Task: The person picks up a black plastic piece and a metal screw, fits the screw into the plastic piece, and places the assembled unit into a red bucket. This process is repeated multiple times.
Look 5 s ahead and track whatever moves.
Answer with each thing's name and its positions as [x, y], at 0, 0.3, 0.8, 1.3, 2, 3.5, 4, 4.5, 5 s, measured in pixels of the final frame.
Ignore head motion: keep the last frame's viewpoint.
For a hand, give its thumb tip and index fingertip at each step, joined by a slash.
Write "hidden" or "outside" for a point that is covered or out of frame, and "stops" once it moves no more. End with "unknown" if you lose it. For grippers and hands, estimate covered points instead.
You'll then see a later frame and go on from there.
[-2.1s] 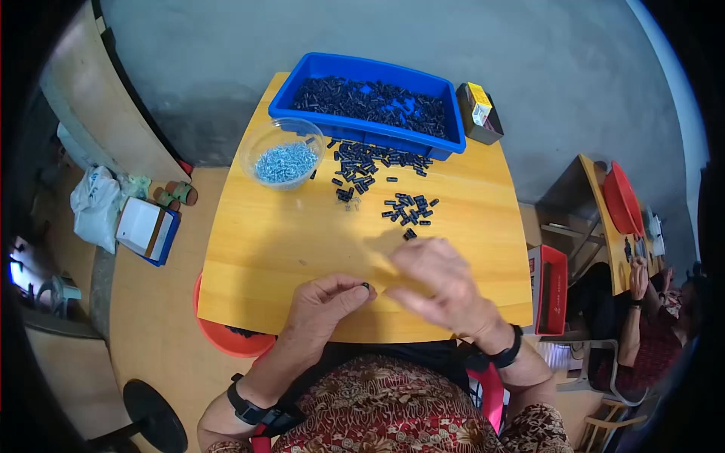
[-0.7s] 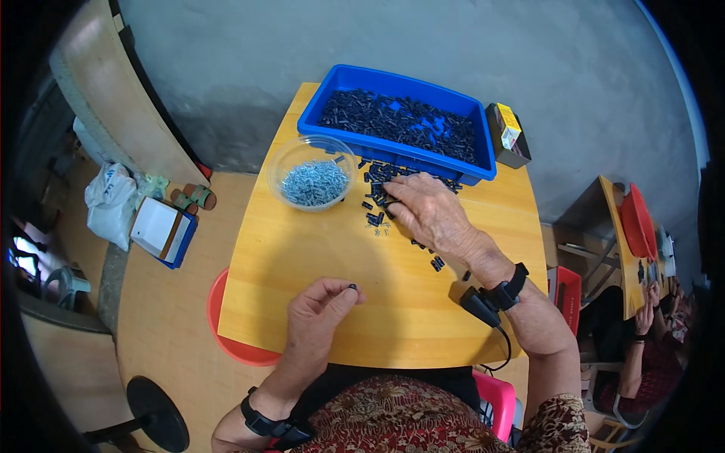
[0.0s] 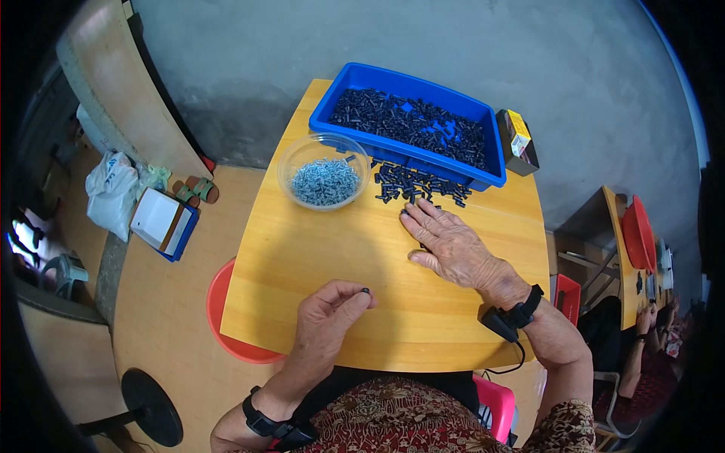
black plastic clip piece: [366, 291] [368, 292] [368, 293] [367, 291] [414, 312] [437, 317] [437, 319] [438, 318] [438, 325]
narrow black plastic piece: hidden hidden hidden hidden [438, 299] [445, 312] [446, 315] [447, 315] [443, 321]
left hand: [363, 297]/[369, 293] [366, 298]/[372, 294] [366, 299]/[372, 295] [366, 298]/[371, 294] [410, 321]/[413, 310] [432, 328]/[436, 318] [435, 328]/[434, 316] [435, 327]/[434, 316] [432, 332]/[432, 321]
right hand: [413, 260]/[409, 217] [407, 230]/[403, 208] [399, 210]/[394, 200] [394, 216]/[392, 210] [448, 300]/[440, 290] [450, 317]/[449, 311] [448, 320]/[451, 314] [451, 319]/[455, 312] [447, 322]/[452, 317]

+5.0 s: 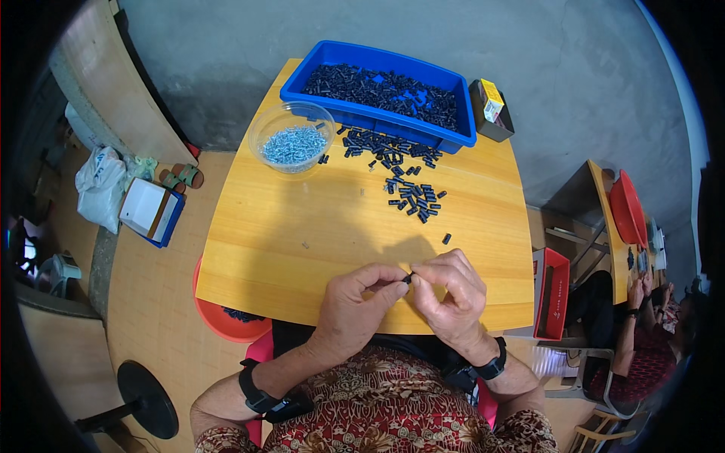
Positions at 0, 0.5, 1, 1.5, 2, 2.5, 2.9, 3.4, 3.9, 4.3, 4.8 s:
black plastic clip piece: [407, 280] [407, 276] [403, 269] [400, 273] [407, 272] [407, 277] [404, 280] [396, 271] [198, 235] [170, 258] hidden
narrow black plastic piece: [411, 275] [410, 275] [405, 268] [403, 271] [410, 271] [409, 275] [405, 280] [397, 271] [200, 238] [171, 258] hidden
left hand: [400, 288]/[401, 278] [402, 286]/[406, 280] [398, 275]/[406, 271] [397, 276]/[407, 272] [401, 281]/[404, 276] [401, 277]/[410, 278] [403, 287]/[411, 286] [394, 277]/[404, 275] [191, 236]/[206, 230] [165, 262]/[172, 253] [161, 266]/[162, 259]
right hand: [415, 276]/[419, 270] [416, 284]/[416, 271] [403, 284]/[409, 257] [410, 285]/[412, 263] [408, 284]/[417, 270] [406, 285]/[416, 265] [405, 289]/[414, 279] [397, 287]/[405, 267] [434, 256]/[436, 243] [447, 253]/[448, 244] [477, 248]/[479, 236]

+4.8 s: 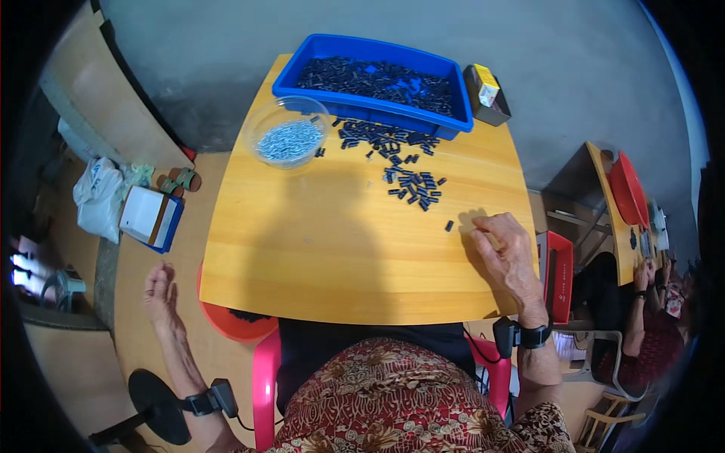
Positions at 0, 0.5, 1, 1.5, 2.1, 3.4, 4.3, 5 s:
black plastic clip piece: [449, 225] [448, 234] [398, 242] [332, 252] [257, 232] [243, 223] [329, 226] [355, 234]
small metal screw: [300, 238] [300, 238] [300, 238] [303, 240] [307, 242] hidden [345, 227] [368, 241]
left hand: [163, 271]/[163, 264] [277, 266]/[286, 255] [363, 278]/[372, 274] [329, 259]/[336, 254] [264, 237]/[271, 231] [249, 229]/[254, 223] [328, 227]/[335, 226] [352, 238]/[357, 234]
right hand: [480, 233]/[482, 222] [444, 244]/[449, 228] [380, 292]/[373, 266] [391, 239]/[392, 224] [309, 246]/[312, 236] [311, 205]/[313, 202] [356, 234]/[355, 226] [381, 243]/[380, 236]

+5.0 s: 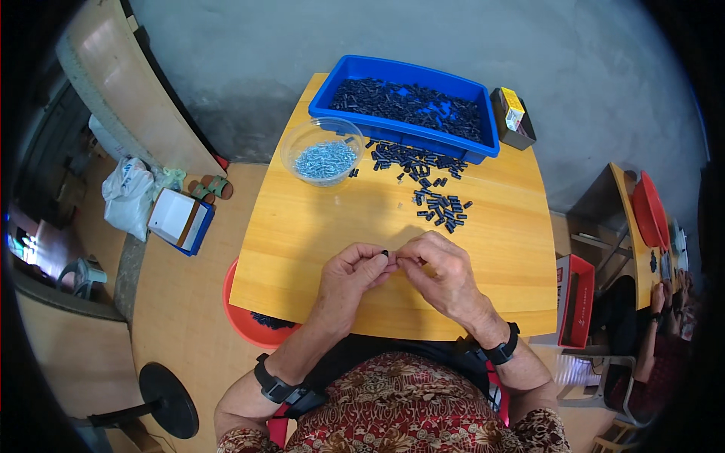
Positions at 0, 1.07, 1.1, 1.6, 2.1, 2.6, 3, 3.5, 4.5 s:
black plastic clip piece: [384, 253] [397, 272] [397, 273] [395, 264] [397, 277] [389, 269] [376, 254] [374, 254] hidden
small metal screw: [395, 259] hidden hidden [399, 266] [391, 261] [384, 256] [378, 252] [378, 253] hidden
left hand: [381, 256]/[385, 252] [393, 276]/[394, 267] [393, 277]/[394, 268] [391, 269]/[396, 262] [388, 271]/[397, 267] [383, 266]/[392, 266] [372, 257]/[378, 255] [372, 258]/[377, 256] unknown
right hand: [408, 262]/[407, 255] [411, 273]/[410, 266] [411, 274]/[409, 267] [406, 276]/[408, 261] [402, 282]/[401, 265] [395, 275]/[398, 259] [437, 177]/[436, 173] [440, 186]/[440, 182] [476, 196]/[477, 194]

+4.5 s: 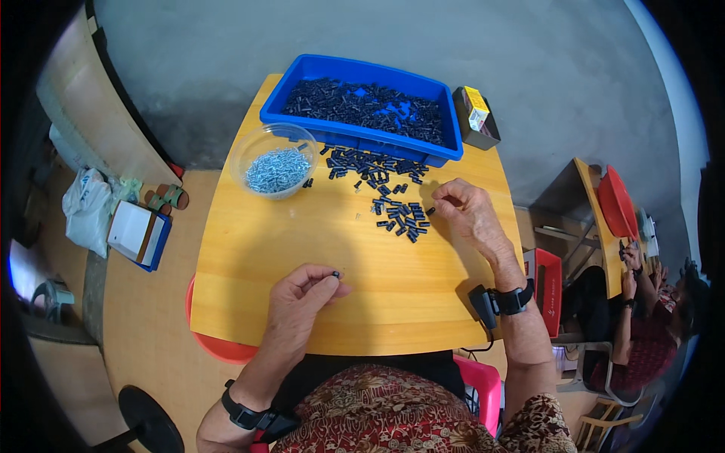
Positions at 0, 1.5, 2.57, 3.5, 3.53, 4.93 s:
black plastic clip piece: hidden [338, 278] [340, 276] [362, 272] [361, 273] [377, 275]
small metal screw: hidden [341, 277] [343, 276] hidden hidden [381, 275]
right hand: [439, 202]/[440, 199] [377, 186]/[378, 182] [370, 186]/[374, 184] [384, 292]/[380, 285] [383, 289]/[380, 282] [400, 272]/[405, 270]

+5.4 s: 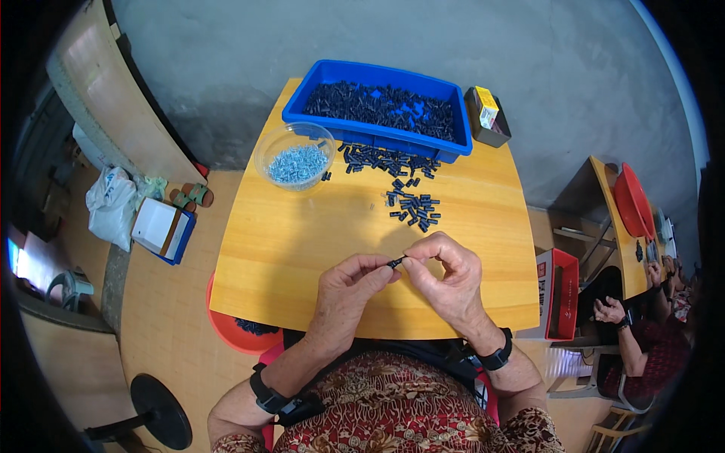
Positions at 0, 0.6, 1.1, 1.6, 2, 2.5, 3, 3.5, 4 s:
narrow black plastic piece: [400, 259] [393, 265] [396, 265] [396, 276] [395, 268] [393, 269] [399, 273] stops
left hand: [386, 271]/[391, 262] [386, 274]/[391, 266] [389, 273]/[393, 267] [386, 280]/[388, 276] [381, 265]/[383, 256] [385, 274]/[392, 266] [387, 271]/[398, 271] [392, 274]/[402, 277] [396, 280]/[403, 281]
right hand: [411, 262]/[416, 261] [404, 268]/[412, 268] [406, 266]/[412, 265] [403, 281]/[410, 280] [401, 277]/[407, 273] [402, 282]/[402, 264] [400, 284]/[405, 261] [400, 285]/[407, 261] [400, 288]/[404, 268]

